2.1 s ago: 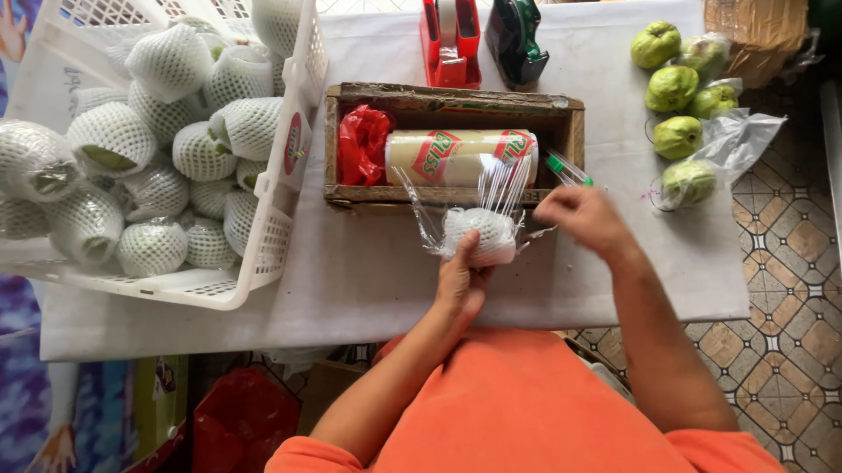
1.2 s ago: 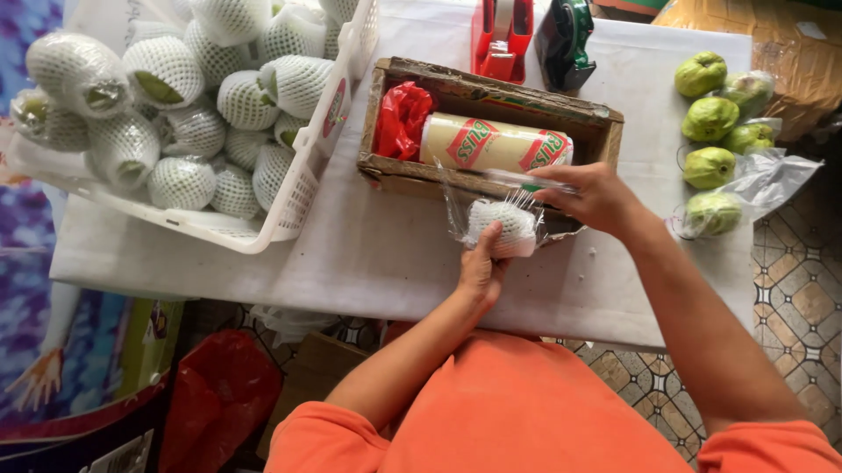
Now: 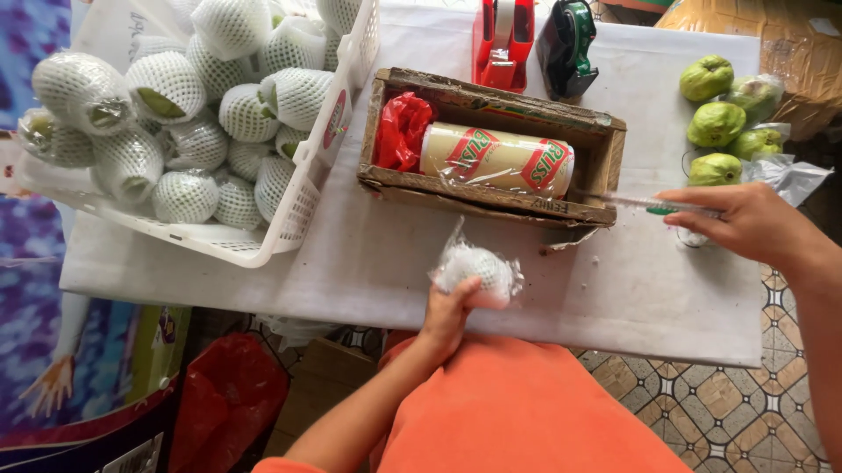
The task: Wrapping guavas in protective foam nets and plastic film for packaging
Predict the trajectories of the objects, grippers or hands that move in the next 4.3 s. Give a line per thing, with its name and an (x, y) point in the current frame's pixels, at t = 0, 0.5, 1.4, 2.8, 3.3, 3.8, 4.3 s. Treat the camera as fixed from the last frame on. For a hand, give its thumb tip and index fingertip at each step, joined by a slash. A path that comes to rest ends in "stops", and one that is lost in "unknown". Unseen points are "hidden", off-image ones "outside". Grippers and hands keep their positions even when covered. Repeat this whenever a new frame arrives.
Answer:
guava in white foam net: (475, 275) (499, 256) (511, 252) (236, 172) (239, 149) (235, 161) (235, 161)
guava in white foam net: (232, 24) (232, 24) (232, 24) (232, 24) (232, 24) (233, 19) outside
clear pen with green cap: (658, 206) (594, 183) (600, 210) stops
left hand: (477, 279)/(473, 265) (499, 260)/(485, 238) (481, 236)/(467, 241) (296, 215)/(231, 150) (279, 181)/(229, 126) (294, 28)/outside outside
right hand: (677, 220)/(663, 200) (603, 184)/(610, 163) (506, 277)/(515, 237) (355, 225)/(323, 208) (395, 235)/(368, 223) (424, 259)/(409, 245) (455, 251)/(442, 236)

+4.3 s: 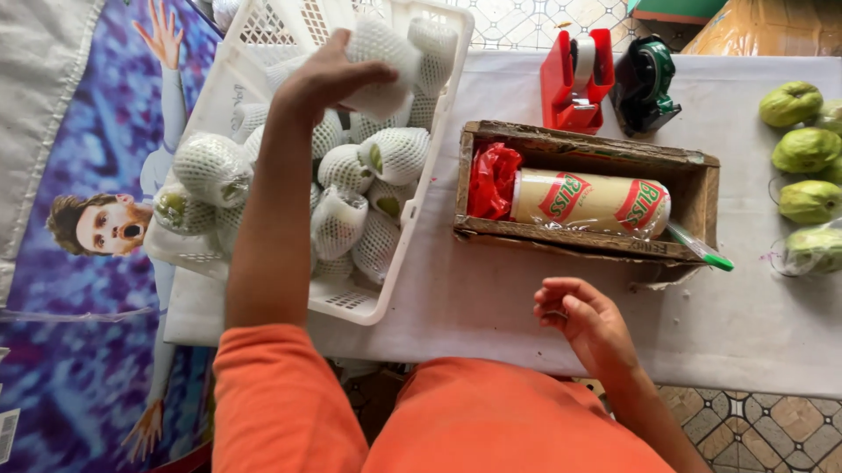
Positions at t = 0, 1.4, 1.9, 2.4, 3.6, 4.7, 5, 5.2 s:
guava in white foam net: (378, 68) (668, 236) (610, 242) (594, 269) (674, 292) (678, 207) (719, 209) (752, 215)
left hand: (396, 76)/(360, 44) (665, 266)/(633, 246) (609, 244)/(590, 229) (590, 262)/(575, 264) (649, 211)/(641, 207) (544, 195)/(535, 199) (585, 167)/(588, 166) (611, 160)/(611, 163)
right hand: (567, 301)/(548, 285) (672, 263)/(679, 239) (616, 276)/(635, 257) (582, 300)/(626, 244) (653, 322)/(706, 235) (688, 213)/(664, 194) (741, 216)/(703, 178) (794, 232)/(745, 179)

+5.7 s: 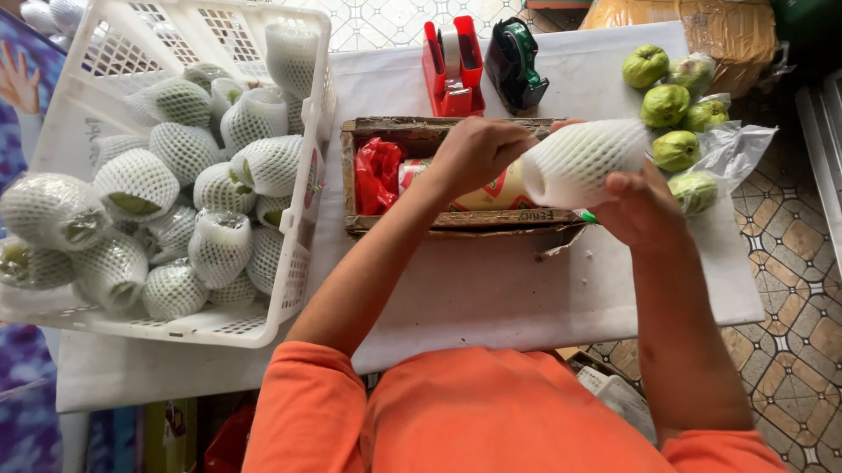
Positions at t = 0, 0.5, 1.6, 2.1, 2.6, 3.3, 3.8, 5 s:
guava in white foam net: (585, 164) (491, 202) (481, 182) (480, 180) (484, 178) (489, 174) (492, 177) (491, 194)
left hand: (525, 142)/(527, 146) (547, 118)/(504, 131) (506, 239)/(496, 243) outside/(712, 444) unknown
right hand: (607, 171)/(570, 127) (504, 199)/(484, 190) (521, 154)/(472, 174) (493, 159)/(475, 179) (499, 162)/(484, 175) (499, 182)/(494, 162) (549, 190)/(538, 183) (516, 174)/(493, 190)

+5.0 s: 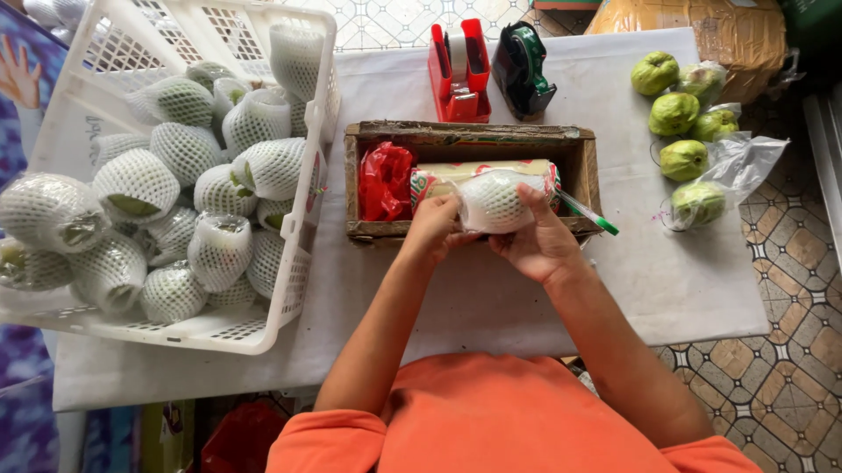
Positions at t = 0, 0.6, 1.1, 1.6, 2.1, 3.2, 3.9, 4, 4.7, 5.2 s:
guava in white foam net: (497, 201) (495, 206) (490, 221) (490, 243) (488, 259) (486, 273) (473, 278) (468, 282) (487, 308) (498, 262)
clear pen with green cap: (589, 214) (589, 214) (589, 214) (589, 214) (589, 214) (484, 224) (601, 224) (620, 227) (577, 194) (590, 218)
left hand: (462, 198)/(466, 201) (431, 191)/(451, 203) (493, 216)/(476, 198) (484, 268)/(452, 222) (490, 245)/(484, 239) (476, 258)/(482, 258) (463, 267)/(468, 269) (459, 272)/(464, 271) (483, 313)/(486, 297) (493, 270)/(469, 247)
right hand: (523, 183)/(499, 198) (501, 220)/(500, 190) (497, 253)/(513, 190) (498, 258)/(496, 236) (502, 280)/(505, 244) (506, 239)/(487, 216) (620, 236)/(598, 216) (636, 238)/(616, 220) (589, 198)/(584, 182) (515, 304)/(508, 253)

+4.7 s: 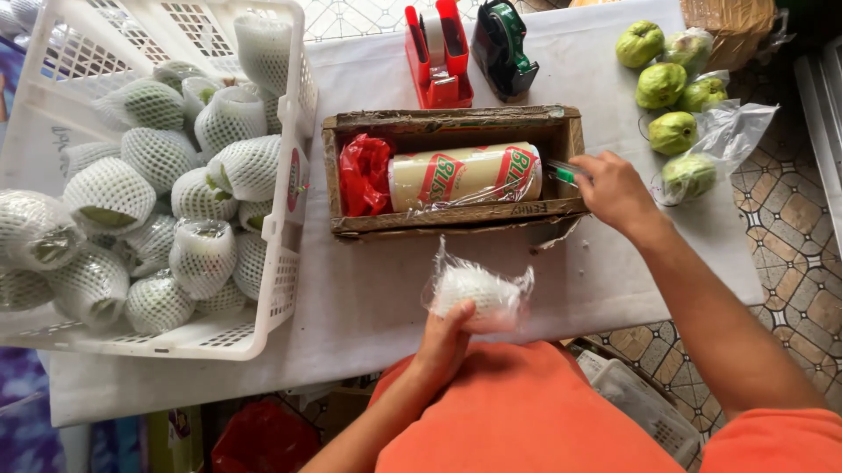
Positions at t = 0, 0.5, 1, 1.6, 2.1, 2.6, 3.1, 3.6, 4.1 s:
guava in white foam net: (476, 297) (485, 249) (460, 262) (409, 261) (211, 275) (232, 308) stops
guava in white foam net: (246, 168) (246, 168) (246, 168) (246, 168) (246, 168) (252, 173) (218, 145) (405, 265) (492, 265)
clear pen with green cap: (563, 173) (580, 198) stops
left hand: (473, 302)/(476, 285) (480, 258)/(456, 236) (421, 242)/(419, 245) (432, 303)/(372, 235) (253, 294)/(188, 247) (256, 222)/(225, 159) (249, 174)/(201, 131) (384, 246)/(405, 227) (474, 225)/(483, 244)
right hand: (576, 178)/(570, 161) (504, 291)/(495, 239) (463, 285)/(457, 235) (427, 282)/(420, 251) (425, 282)/(406, 262) (434, 283)/(415, 262) (454, 275)/(437, 261) (420, 329)/(423, 220) (483, 304)/(505, 221)

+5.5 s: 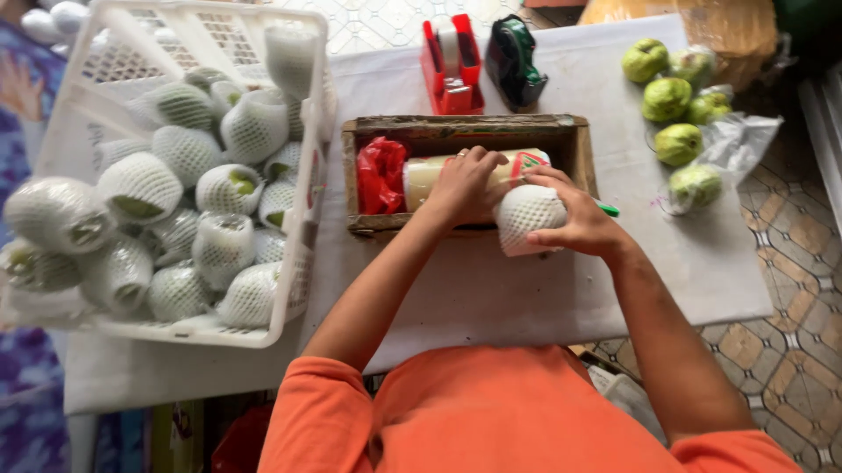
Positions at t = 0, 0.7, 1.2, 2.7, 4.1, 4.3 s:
guava in white foam net: (530, 219) (533, 206) (554, 201) (560, 221) (482, 158) (483, 178)
left hand: (505, 189)/(506, 161) (422, 196)/(426, 195) (423, 158)/(425, 162) (529, 150)/(533, 147) (555, 219)/(554, 214) (539, 267)/(531, 269)
right hand: (529, 244)/(528, 181) (536, 219)/(527, 172) (565, 213)/(546, 158) (589, 220)/(555, 176) (504, 171)/(510, 177) (525, 178)/(518, 188)

